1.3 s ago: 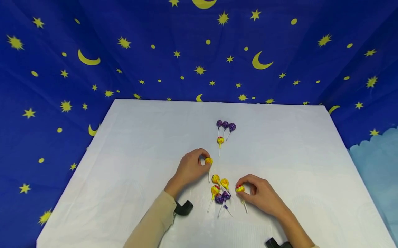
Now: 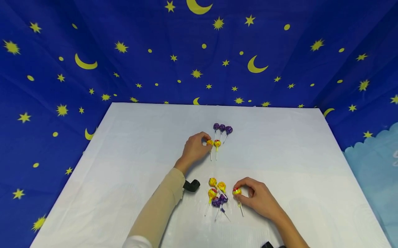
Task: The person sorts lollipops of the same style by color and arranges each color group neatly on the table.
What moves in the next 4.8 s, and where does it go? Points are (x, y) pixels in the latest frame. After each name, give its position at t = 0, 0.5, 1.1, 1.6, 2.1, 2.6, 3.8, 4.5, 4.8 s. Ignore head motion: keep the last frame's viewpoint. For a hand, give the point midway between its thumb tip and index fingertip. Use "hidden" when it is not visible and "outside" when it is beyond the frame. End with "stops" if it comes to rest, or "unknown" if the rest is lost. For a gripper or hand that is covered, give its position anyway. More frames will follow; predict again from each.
left hand: (209, 142) (210, 142) (209, 141) (204, 147) (204, 161) (207, 172) (216, 197) (217, 203) (217, 203)

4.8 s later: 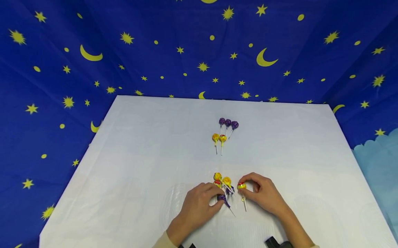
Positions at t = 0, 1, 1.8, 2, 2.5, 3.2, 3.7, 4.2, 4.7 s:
yellow lollipop: (242, 187) (240, 177) (236, 156) (235, 151) (233, 144) (231, 140) stops
right hand: (238, 187) (236, 176) (234, 154) (233, 150) (231, 143) (230, 138) (234, 139) (228, 151) (224, 169)

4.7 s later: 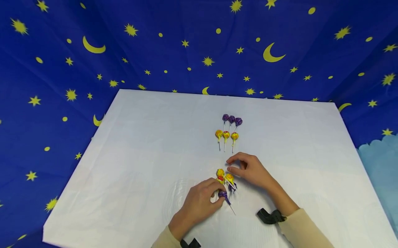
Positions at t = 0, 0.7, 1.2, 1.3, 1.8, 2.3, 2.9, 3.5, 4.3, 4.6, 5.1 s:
purple lollipop: (223, 195) (223, 195) (223, 195) (223, 195) (223, 197) (222, 191) (217, 168) (221, 152) (220, 134) (219, 127) (219, 122)
yellow lollipop: (229, 178) (231, 178) (236, 177) stops
left hand: (223, 195) (222, 195) (222, 195) (222, 196) (222, 197) (221, 191) (215, 168) (219, 152) (219, 134) (218, 126) (218, 121)
right hand: (227, 166) (227, 178) (232, 177) stops

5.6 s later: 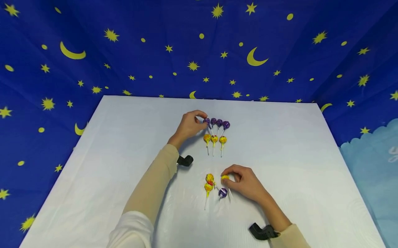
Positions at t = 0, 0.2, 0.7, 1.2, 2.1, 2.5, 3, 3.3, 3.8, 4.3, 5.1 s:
left hand: (206, 120) (206, 119) (205, 116) (206, 119) (198, 125) (198, 131) (199, 138) (200, 143) (207, 159) (210, 170) (209, 177)

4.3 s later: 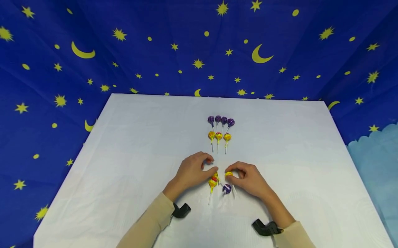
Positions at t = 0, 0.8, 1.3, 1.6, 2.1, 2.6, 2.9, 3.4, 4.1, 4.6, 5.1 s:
yellow lollipop: (229, 176) (229, 175) (229, 175) (230, 173) (235, 158) (236, 155) (235, 153) (234, 149) (235, 144) (235, 140) (233, 138)
right hand: (225, 175) (225, 175) (225, 175) (226, 172) (233, 156) (233, 152) (232, 151) (232, 147) (233, 141) (232, 138) (232, 136)

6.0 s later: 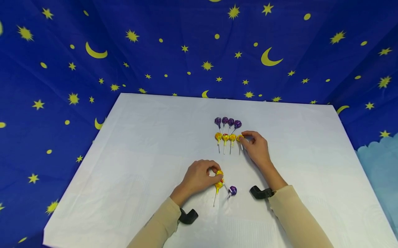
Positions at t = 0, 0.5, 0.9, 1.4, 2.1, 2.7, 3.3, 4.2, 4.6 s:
right hand: (240, 136) (241, 135) (241, 134) (244, 134) (248, 137) (243, 147) (241, 155) (232, 178) (231, 185)

